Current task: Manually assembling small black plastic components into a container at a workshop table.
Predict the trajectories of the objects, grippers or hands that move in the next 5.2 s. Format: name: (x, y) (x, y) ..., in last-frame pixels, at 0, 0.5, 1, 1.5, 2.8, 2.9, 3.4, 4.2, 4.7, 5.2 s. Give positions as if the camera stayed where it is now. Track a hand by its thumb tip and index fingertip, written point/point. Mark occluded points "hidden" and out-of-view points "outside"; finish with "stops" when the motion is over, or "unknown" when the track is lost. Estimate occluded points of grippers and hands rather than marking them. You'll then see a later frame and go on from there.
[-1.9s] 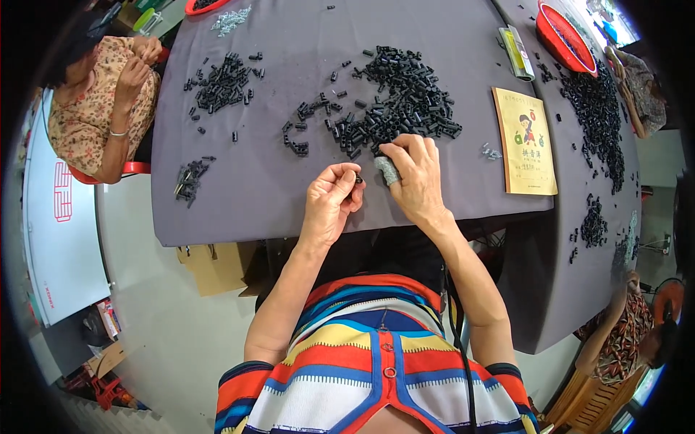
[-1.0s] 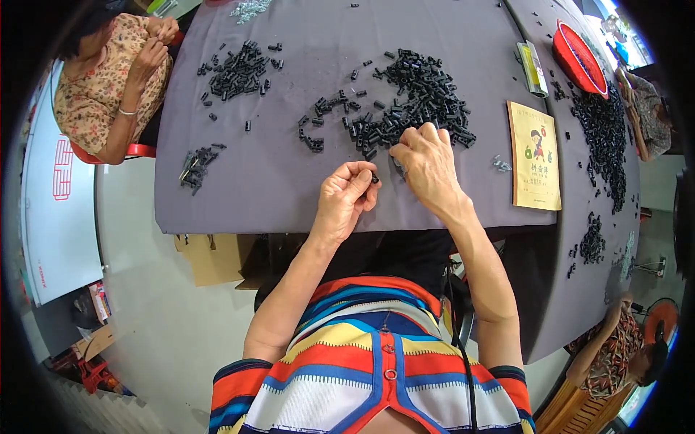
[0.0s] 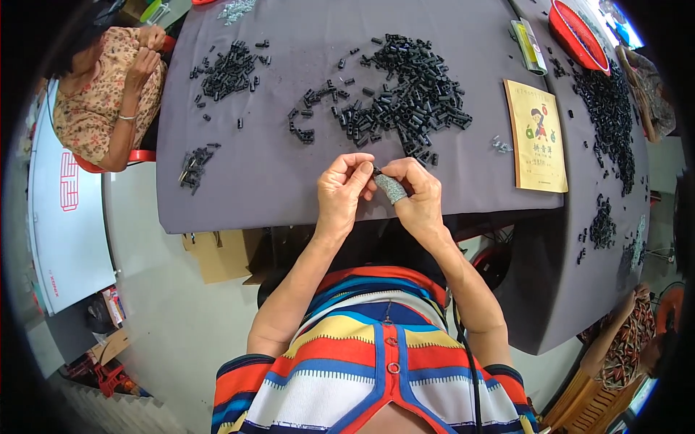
small black plastic socket: (376, 170) (376, 169) (375, 168) (370, 165) (377, 177) (378, 177) (360, 176) (365, 178) hidden hidden
left hand: (369, 163)/(372, 159) (369, 167)/(369, 158) (367, 165)/(367, 159) (365, 164)/(365, 157) (370, 172)/(365, 157) (373, 172)/(366, 157) (353, 169)/(359, 156) (362, 170)/(366, 165) (366, 162)/(369, 166) (364, 163)/(374, 163)
right hand: (391, 185)/(388, 172) (389, 186)/(387, 176) (392, 191)/(383, 178) (389, 184)/(378, 171) (375, 185)/(372, 170) (377, 184)/(374, 171) (381, 195)/(380, 170) (496, 144)/(493, 133) (473, 165)/(470, 147) (453, 170)/(439, 151)

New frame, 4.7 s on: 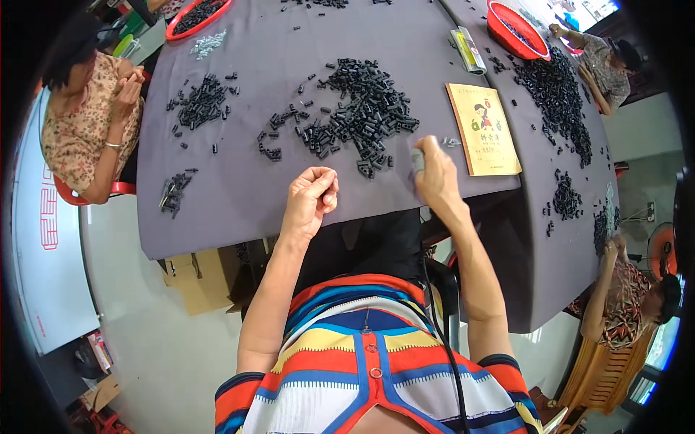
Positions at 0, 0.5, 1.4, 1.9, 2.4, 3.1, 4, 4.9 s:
small black plastic socket: hidden hidden (383, 178) (365, 183) (367, 185) (350, 178) (334, 174) (339, 175)
left hand: (329, 171)/(332, 175) (328, 173)/(336, 172) (378, 179)/(380, 176) (355, 181)/(360, 178) (359, 183)/(363, 180) (340, 175)/(347, 179) (323, 171)/(333, 171) (328, 173)/(338, 172)
right hand: (427, 163)/(421, 147) (409, 170)/(394, 155) (399, 191)/(394, 177) (382, 191)/(376, 180) (380, 192)/(375, 185) (388, 184)/(388, 172) (394, 165)/(384, 151) (370, 143)/(365, 134)

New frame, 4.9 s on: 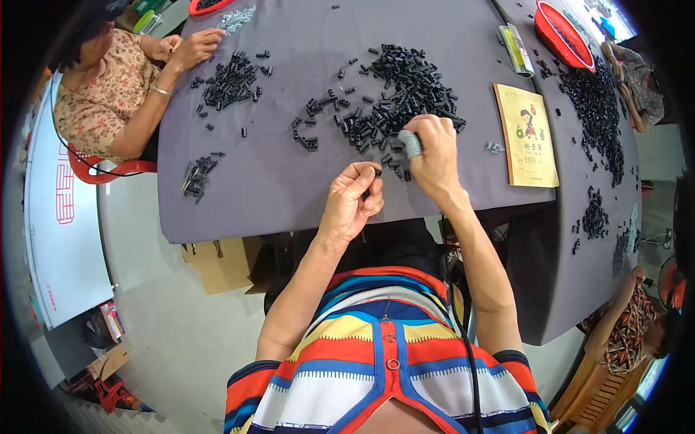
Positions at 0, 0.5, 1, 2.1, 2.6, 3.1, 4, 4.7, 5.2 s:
small black plastic socket: (378, 171) (384, 173) (384, 174) (385, 178) (383, 181) (388, 188) (389, 187) (391, 186) (375, 183)
left hand: (366, 169)/(377, 168) (374, 170)/(382, 167) (374, 171)/(383, 165) (382, 176)/(391, 173) (372, 171)/(384, 173) (381, 179)/(390, 177) (383, 179)/(389, 185) (384, 183)/(387, 188) (370, 174)/(378, 185)
right hand: (412, 140)/(408, 130) (404, 183)/(399, 172) (398, 192)/(396, 177) (402, 191)/(397, 181) (392, 189)/(395, 171) (397, 198)/(382, 176) (382, 203)/(383, 175) (381, 197)/(389, 182) (455, 175)/(462, 167)

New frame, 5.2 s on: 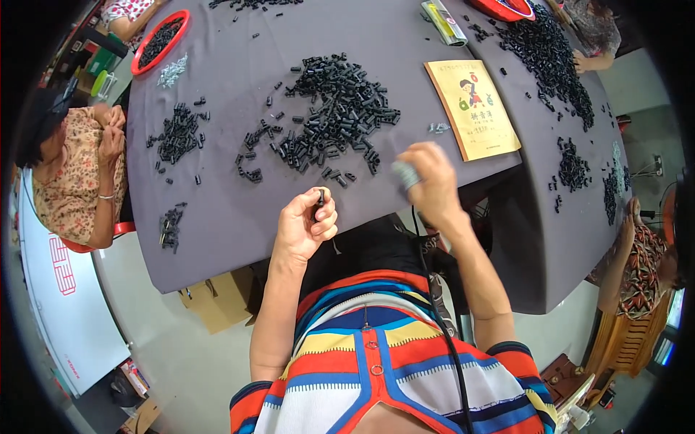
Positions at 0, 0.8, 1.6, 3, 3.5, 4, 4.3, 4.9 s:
small black plastic socket: hidden hidden hidden (341, 191) (341, 193) (319, 191) stops
left hand: (314, 191)/(324, 200) (315, 184)/(324, 201) (361, 177)/(370, 184) (331, 188)/(338, 186) (332, 194)/(340, 193) (307, 189)/(317, 188) stops
right hand: (401, 169)/(404, 158) (451, 141)/(444, 131) (395, 183)/(380, 157) (364, 201)/(348, 188) (347, 200)/(345, 192) (342, 162)/(325, 154) (345, 161)/(331, 153) (319, 163)/(312, 156)

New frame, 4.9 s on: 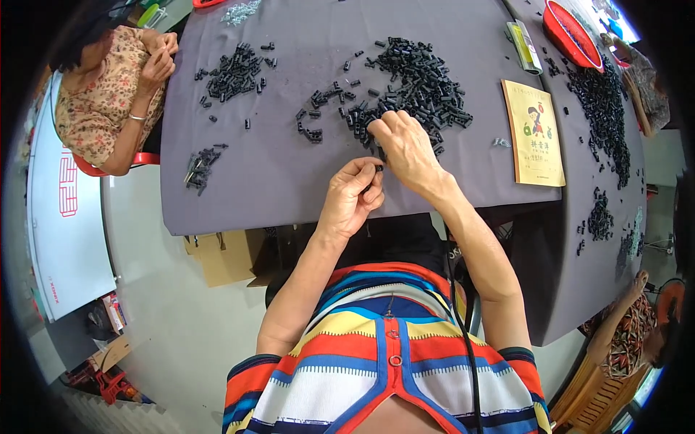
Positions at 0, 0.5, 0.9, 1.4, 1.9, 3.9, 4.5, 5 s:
small black plastic socket: (379, 167) (383, 169) (386, 172) (387, 171) (385, 169) (381, 184) (393, 177) (363, 178)
left hand: (368, 164)/(377, 164) (373, 163)/(382, 166) (378, 163)/(384, 171) (378, 166)/(388, 164) (380, 166)/(388, 163) (374, 175)/(382, 179) (385, 167)/(390, 177) (363, 162)/(367, 181)
right hand: (383, 143)/(379, 133) (403, 171)/(401, 164) (405, 181)/(400, 169) (404, 181)/(399, 171) (401, 179)/(398, 173) (368, 196)/(380, 179) (382, 186)/(395, 170) (495, 167)/(493, 155)

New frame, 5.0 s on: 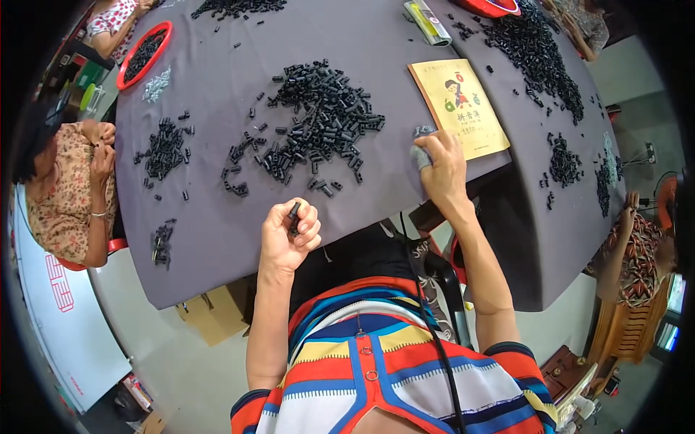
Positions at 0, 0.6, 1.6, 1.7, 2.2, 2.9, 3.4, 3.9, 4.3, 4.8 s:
left hand: (290, 200)/(298, 217) (295, 195)/(303, 216) (364, 192)/(363, 192) (361, 192)/(361, 197) (351, 182)/(357, 194) (348, 182)/(352, 189) (342, 179)/(350, 195) (341, 177)/(345, 194) (338, 177)/(343, 193) (346, 194)/(350, 209)
right hand: (427, 156)/(420, 144) (433, 150)/(421, 131) (390, 200)/(371, 185) (383, 203)/(370, 191) (370, 199)/(367, 183) (366, 197)/(362, 188) (371, 197)/(361, 185) (399, 163)/(399, 158) (371, 189)/(373, 174) (361, 208)/(356, 199)

